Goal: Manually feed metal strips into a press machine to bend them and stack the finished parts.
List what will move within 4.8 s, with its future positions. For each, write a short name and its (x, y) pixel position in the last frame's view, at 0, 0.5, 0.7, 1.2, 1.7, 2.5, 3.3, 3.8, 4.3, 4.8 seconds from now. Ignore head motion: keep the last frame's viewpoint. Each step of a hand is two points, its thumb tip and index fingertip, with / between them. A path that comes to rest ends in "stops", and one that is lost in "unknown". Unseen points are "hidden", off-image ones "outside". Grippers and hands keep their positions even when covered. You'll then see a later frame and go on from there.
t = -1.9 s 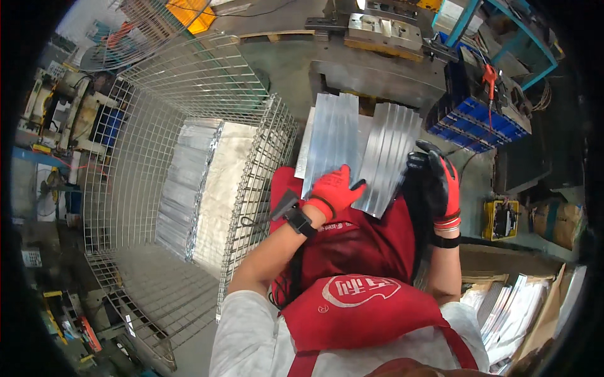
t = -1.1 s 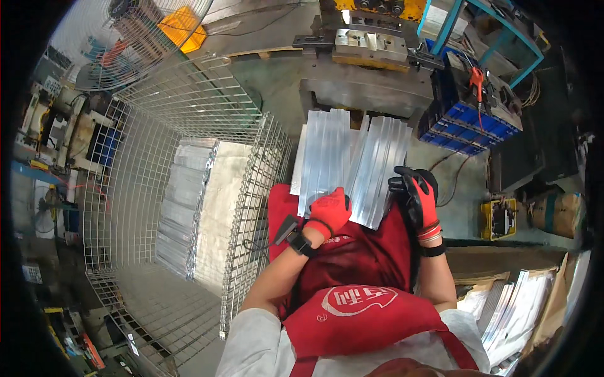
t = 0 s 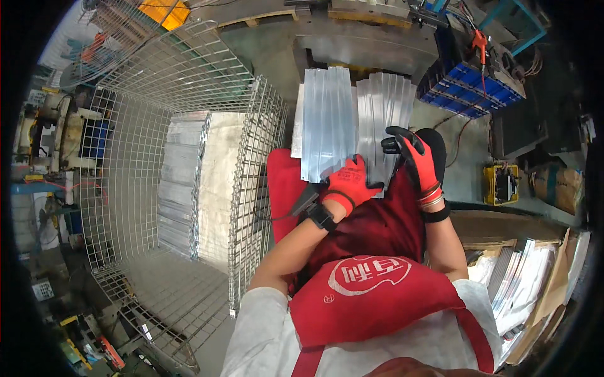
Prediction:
bunch of silver metal strips: (382, 130) (388, 127) (377, 131) (391, 123) (381, 126) (410, 123) (374, 150) stops
left hand: (379, 191)/(357, 157) (374, 173)/(363, 140) (356, 165)/(355, 144) (364, 195)/(371, 165) (358, 177)/(354, 161) (370, 157)/(371, 152) (370, 114)/(371, 111) (362, 89)/(370, 93) (373, 96)/(372, 85) (371, 85)/(372, 84)
right hand: (402, 137)/(392, 131) (404, 139)/(395, 131) (408, 136)/(402, 124) (404, 132)/(398, 114) (401, 140)/(398, 131) (425, 132)/(422, 126) (398, 79)/(391, 70) (387, 61)/(384, 60) (389, 65)/(379, 59) (385, 58)/(379, 58)

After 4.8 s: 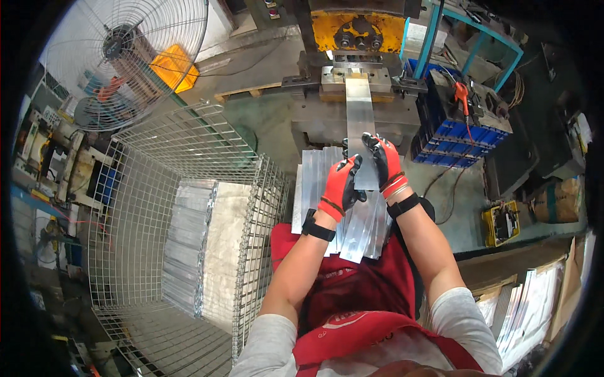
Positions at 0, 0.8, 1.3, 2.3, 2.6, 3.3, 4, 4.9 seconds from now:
flat silver metal strip: (361, 130) (361, 131) (363, 143) (366, 149) (362, 141) (360, 136) stops
left hand: (359, 165)/(361, 163) (354, 159)/(361, 161) (354, 185)/(356, 184) (356, 196)/(368, 193) (355, 181)/(367, 186) (354, 171)/(361, 179) (352, 167)/(359, 174) (357, 165)/(361, 171)
right hand: (370, 137)/(365, 138) (369, 137)/(367, 141) (373, 162)/(366, 152) (376, 133)/(374, 136) (368, 127)/(374, 138) (364, 134)/(360, 138) (363, 127)/(364, 136) (366, 129)/(362, 134)

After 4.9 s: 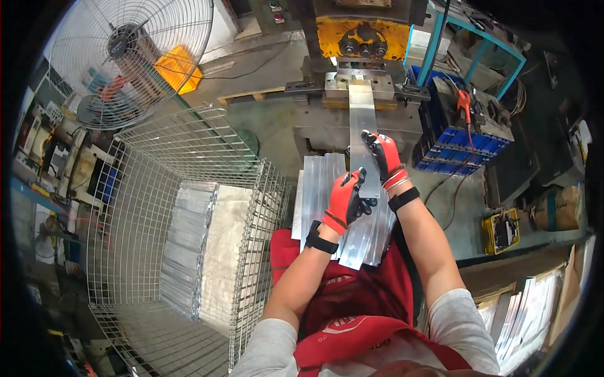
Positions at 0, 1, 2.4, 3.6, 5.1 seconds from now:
flat silver metal strip: (363, 139) (364, 138) (363, 141) (371, 150) (392, 237)
left hand: (358, 172)/(362, 179) (357, 173)/(360, 178) (362, 199)/(368, 201) (357, 211)/(363, 209) (375, 289)/(376, 281)
right hand: (368, 136)/(364, 141) (366, 139)/(362, 139) (375, 156)/(365, 146) (375, 185)/(367, 163) (404, 255)/(398, 237)

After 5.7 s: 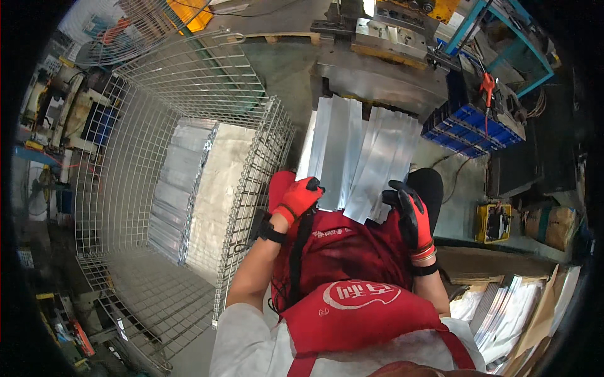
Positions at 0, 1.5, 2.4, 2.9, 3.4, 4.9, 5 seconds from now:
flat silver metal strip: (321, 151) (335, 146) hidden hidden hidden hidden hidden
flat silver metal strip: hidden (388, 122) (390, 93) stops
left hand: (320, 190)/(315, 188) (363, 168)/(394, 178) (388, 133)/(392, 132) (386, 123)/(394, 129) (390, 140)/(389, 126) (379, 129)/(380, 138) (383, 129)/(379, 140)
right hand: (406, 194)/(395, 185) (403, 128)/(398, 121) (396, 101)/(390, 89) (392, 82)/(390, 96) (396, 88)/(391, 94) (394, 101)/(388, 99) (395, 101)/(388, 99)

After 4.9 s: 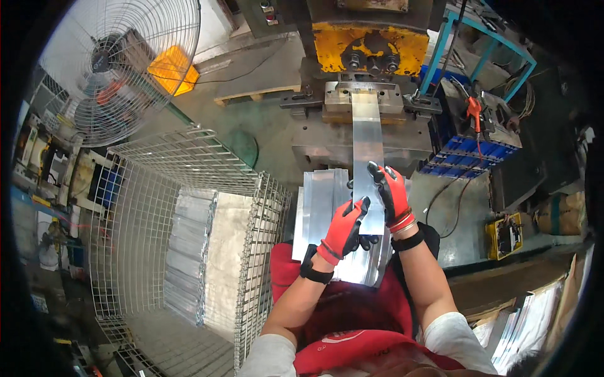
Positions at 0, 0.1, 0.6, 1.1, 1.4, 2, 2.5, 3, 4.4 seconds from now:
flat silver metal strip: (368, 160) (369, 160) (370, 161) (369, 167) (382, 195) (380, 210) (376, 171) (367, 160) (367, 164)
left hand: (362, 204)/(366, 210) (366, 205)/(364, 215) (361, 199)/(367, 204) (362, 205)/(372, 203) (362, 245)/(372, 236) (302, 234)/(288, 207) (369, 252)/(371, 222) (363, 242)/(358, 202) (372, 249)/(368, 202)
right hand: (374, 171)/(369, 169) (376, 171)/(369, 168) (377, 169)/(370, 165) (411, 198)/(417, 171) (410, 207)/(418, 181) (384, 218)/(385, 207) (377, 157)/(380, 160) (373, 140)/(371, 143) (375, 158)/(367, 157)

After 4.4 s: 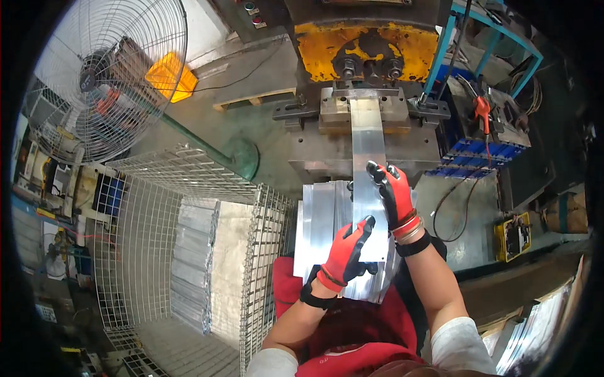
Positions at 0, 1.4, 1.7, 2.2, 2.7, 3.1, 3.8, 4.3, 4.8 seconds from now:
flat silver metal strip: (369, 177) (400, 225) (409, 282) (394, 285) (380, 296) (334, 258) (330, 242) (328, 248) (365, 271)
left hand: (375, 267)/(370, 220) (362, 302)/(355, 282) (360, 341)/(338, 310) (361, 344)/(344, 313) (327, 310)/(316, 296) (321, 305)/(323, 296) (336, 298)/(309, 272) (318, 287)/(310, 270) (342, 332)/(335, 295)
right hand: (377, 172)/(369, 170) (387, 259)/(391, 232) (400, 327)/(378, 272) (390, 322)/(370, 276) (383, 283)/(373, 269) (348, 256)/(344, 245) (337, 243)/(349, 239) (351, 247)/(351, 239) (373, 268)/(347, 249)

